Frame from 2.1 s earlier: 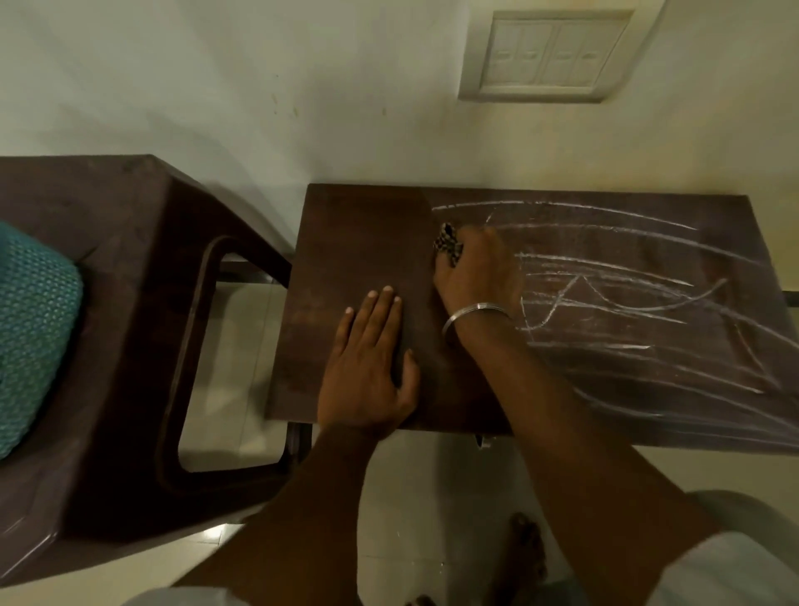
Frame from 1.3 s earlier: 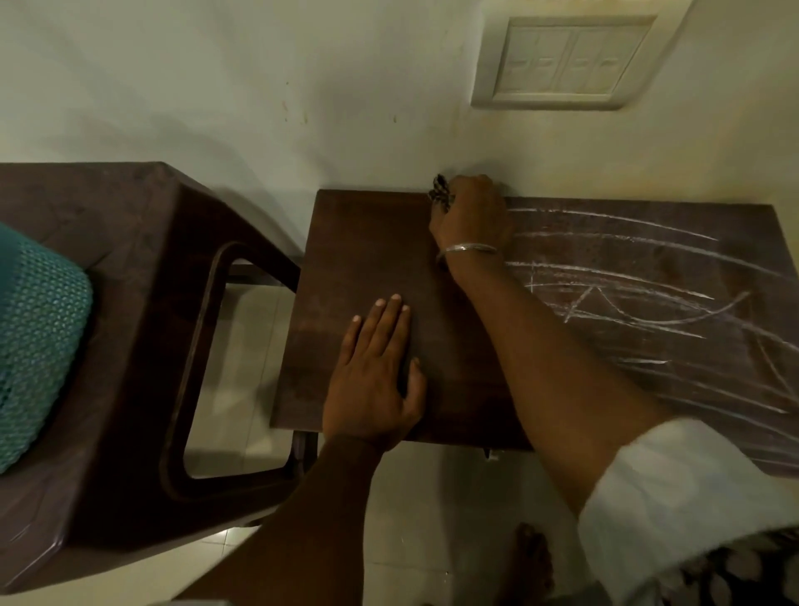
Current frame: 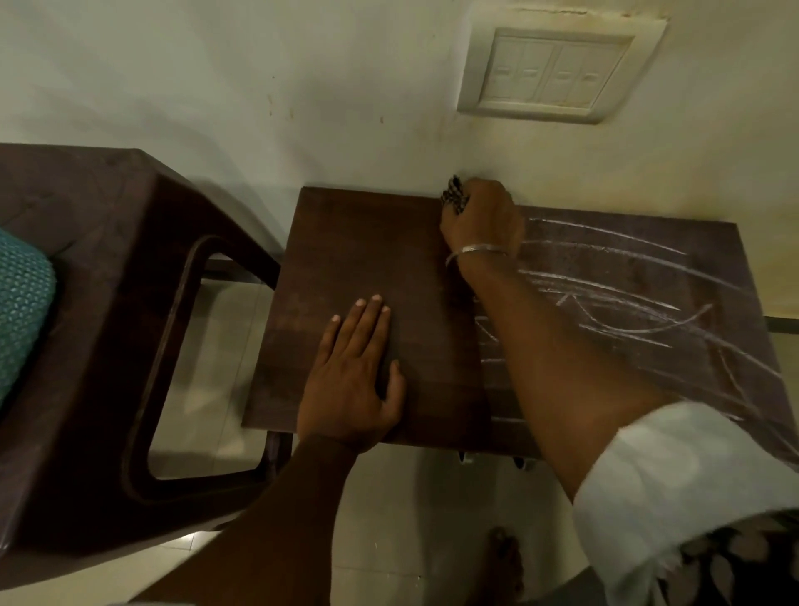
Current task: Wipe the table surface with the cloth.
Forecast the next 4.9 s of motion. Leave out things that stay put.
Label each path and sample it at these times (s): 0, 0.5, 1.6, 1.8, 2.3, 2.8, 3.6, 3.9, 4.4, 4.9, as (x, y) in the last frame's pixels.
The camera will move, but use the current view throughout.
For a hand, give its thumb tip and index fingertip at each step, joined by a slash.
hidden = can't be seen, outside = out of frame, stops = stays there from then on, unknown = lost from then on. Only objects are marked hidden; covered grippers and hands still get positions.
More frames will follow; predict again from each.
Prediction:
dark patterned cloth: (456, 195) (457, 211) (462, 237) (463, 288) (472, 332) (476, 357) (508, 380) (504, 362) (500, 333) (500, 305)
left hand: (397, 359)/(383, 306) (397, 359)/(383, 306) (396, 358)/(382, 305) (397, 359)/(383, 305) (397, 360)/(384, 307) (397, 360)/(383, 308) (444, 371)/(427, 315) (448, 373)/(428, 313) (448, 373)/(428, 313) (439, 361)/(427, 311)
right hand: (453, 199)/(459, 202) (457, 212)/(467, 212) (459, 243)/(471, 239) (459, 291)/(473, 283) (470, 335)/(482, 327) (473, 363)/(485, 351) (503, 387)/(515, 367) (502, 366)/(512, 349) (499, 336)/(504, 323) (495, 309)/(503, 298)

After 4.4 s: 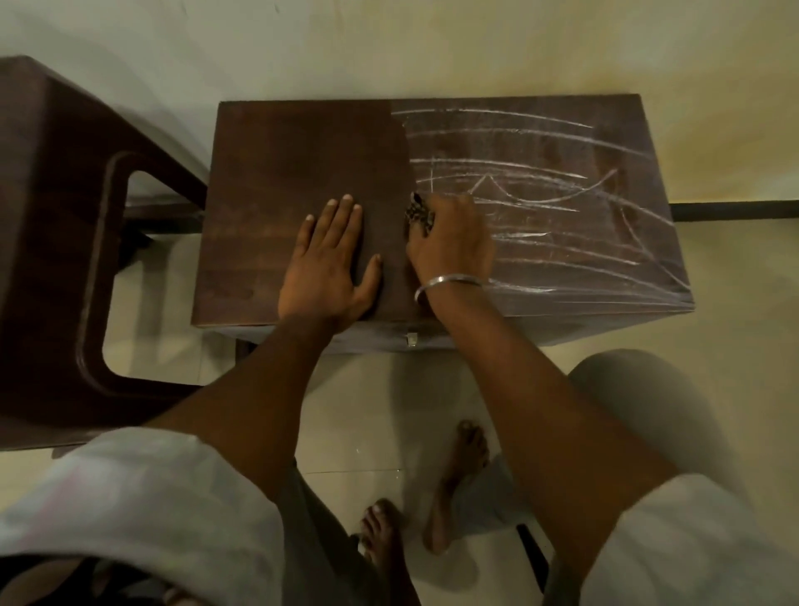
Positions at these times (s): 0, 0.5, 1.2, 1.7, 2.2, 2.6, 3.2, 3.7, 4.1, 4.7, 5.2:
dark patterned cloth: (419, 212) (418, 188) (421, 198) (413, 159) (403, 137) (395, 98) (417, 125) (420, 131) (427, 136) (433, 127) (438, 135)
right hand: (418, 214)/(424, 204) (413, 190)/(421, 181) (415, 197)/(425, 191) (408, 161)/(420, 151) (398, 138)/(408, 135) (393, 100)/(400, 105) (416, 123)/(425, 119) (417, 127)/(427, 124) (424, 133)/(434, 131) (431, 125)/(442, 120) (434, 134)/(445, 129)

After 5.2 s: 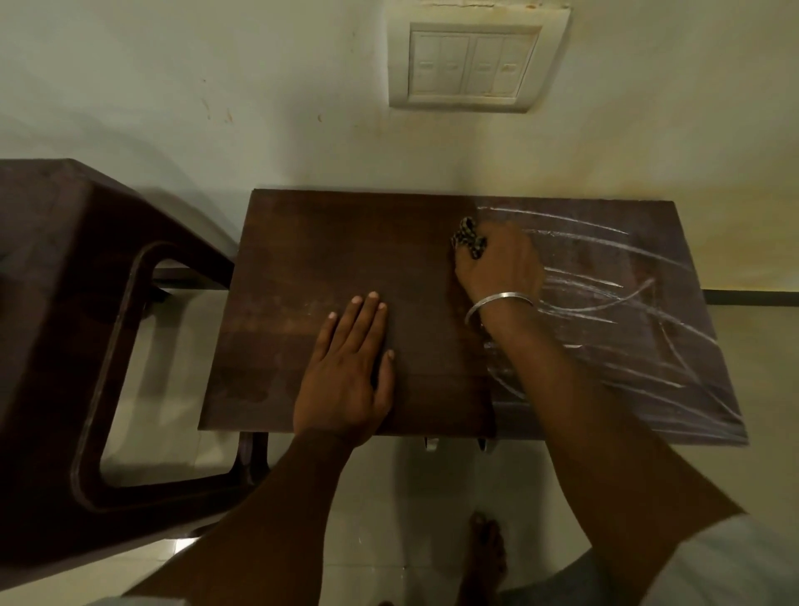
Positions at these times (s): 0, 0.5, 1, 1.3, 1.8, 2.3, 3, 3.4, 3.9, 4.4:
dark patterned cloth: (469, 237) (469, 250) (476, 273) (484, 288) (493, 333) (491, 355) (502, 364) (514, 361) (528, 350) (529, 322)
left hand: (389, 350)/(380, 305) (389, 350)/(380, 304) (388, 351)/(380, 305) (388, 351)/(379, 306) (389, 353)/(379, 306) (440, 373)/(430, 317) (448, 370)/(433, 317) stops
right hand: (466, 238)/(477, 231) (468, 250)/(477, 248) (475, 274)/(483, 270) (480, 293)/(489, 285) (489, 336)/(498, 328) (487, 358)/(499, 347) (496, 367)/(507, 356) (510, 363)/(519, 354) (524, 353)/(531, 341) (525, 330)/(532, 319)

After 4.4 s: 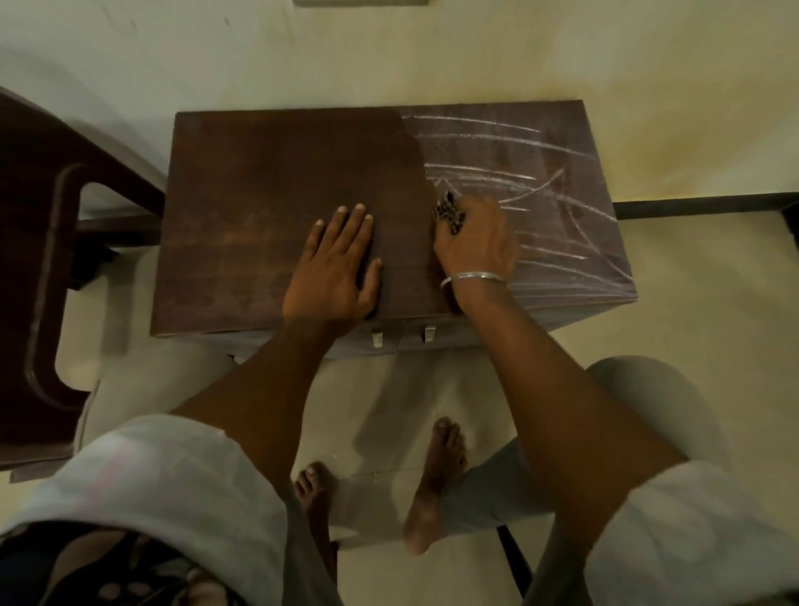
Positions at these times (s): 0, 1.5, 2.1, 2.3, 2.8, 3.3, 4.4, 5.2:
dark patterned cloth: (449, 211) (431, 156) (423, 137) (428, 164) (415, 138) (406, 107) (432, 131) (443, 99)
right hand: (446, 218)/(453, 209) (429, 157)/(436, 163) (422, 136)/(428, 147) (424, 163)/(432, 163) (413, 139)/(424, 135) (406, 107)/(413, 107) (430, 131)/(436, 141) (444, 104)/(446, 119)

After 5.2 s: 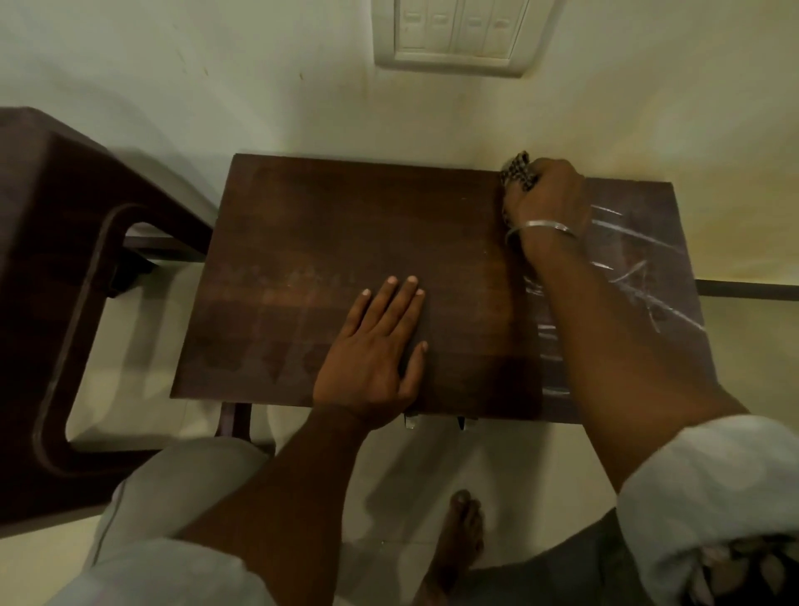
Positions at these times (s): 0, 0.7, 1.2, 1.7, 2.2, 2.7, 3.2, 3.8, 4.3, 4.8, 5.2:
dark patterned cloth: (519, 172) (520, 221) (531, 218) (543, 212) (540, 226) (536, 260) (541, 307) (543, 343) (557, 369) (577, 365) (588, 379)
left hand: (422, 340)/(416, 289) (417, 343)/(411, 289) (422, 344)/(414, 289) (421, 342)/(415, 289) (420, 342)/(414, 289) (420, 342)/(415, 290) (417, 342)/(416, 294) (496, 375)/(495, 315) (514, 381)/(517, 320) (527, 388)/(521, 323) (524, 378)/(522, 315)
right hand: (520, 178)/(520, 192) (515, 217)/(519, 232) (525, 212)/(529, 230) (535, 209)/(541, 214) (536, 222)/(540, 225) (533, 263)/(540, 265) (534, 312)/(540, 314) (538, 344)/(547, 338) (552, 373)/(564, 361) (570, 366)/(583, 352) (580, 384)/(594, 371)

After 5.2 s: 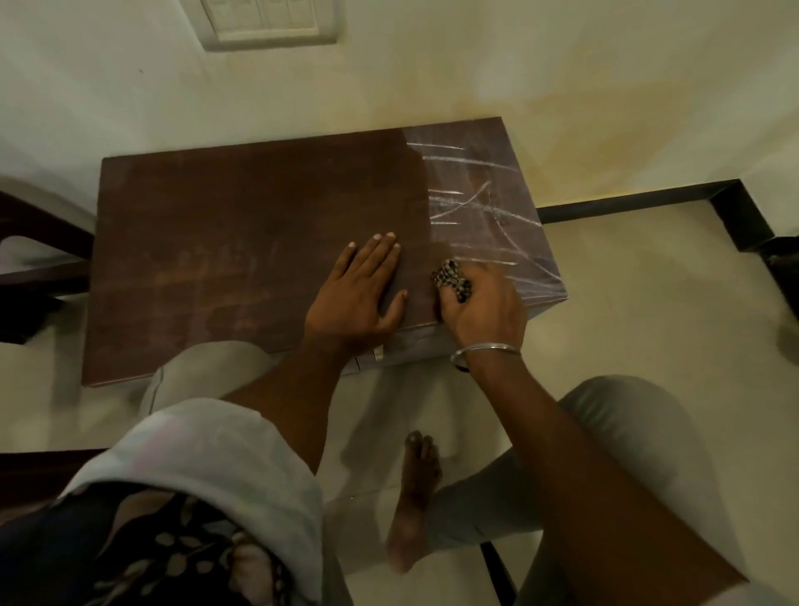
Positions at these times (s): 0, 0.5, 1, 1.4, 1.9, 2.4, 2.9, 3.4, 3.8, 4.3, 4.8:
dark patterned cloth: (452, 279) (452, 273) (450, 265) (437, 208) (431, 190) (428, 166) (424, 154) (419, 144) (417, 157) (418, 157) (427, 157)
left hand: (403, 291)/(393, 243) (395, 278)/(392, 238) (393, 278)/(390, 238) (392, 276)/(390, 239) (393, 277)/(389, 238) (391, 276)/(376, 234) stops
right hand: (445, 284)/(456, 273) (444, 276)/(454, 269) (443, 268)/(453, 259) (430, 210)/(437, 208) (424, 191)/(432, 196) (423, 166)/(429, 166) (418, 154)/(426, 158) (414, 144)/(421, 153) (411, 154)/(421, 158) (411, 157)/(418, 161) (423, 156)/(428, 156)

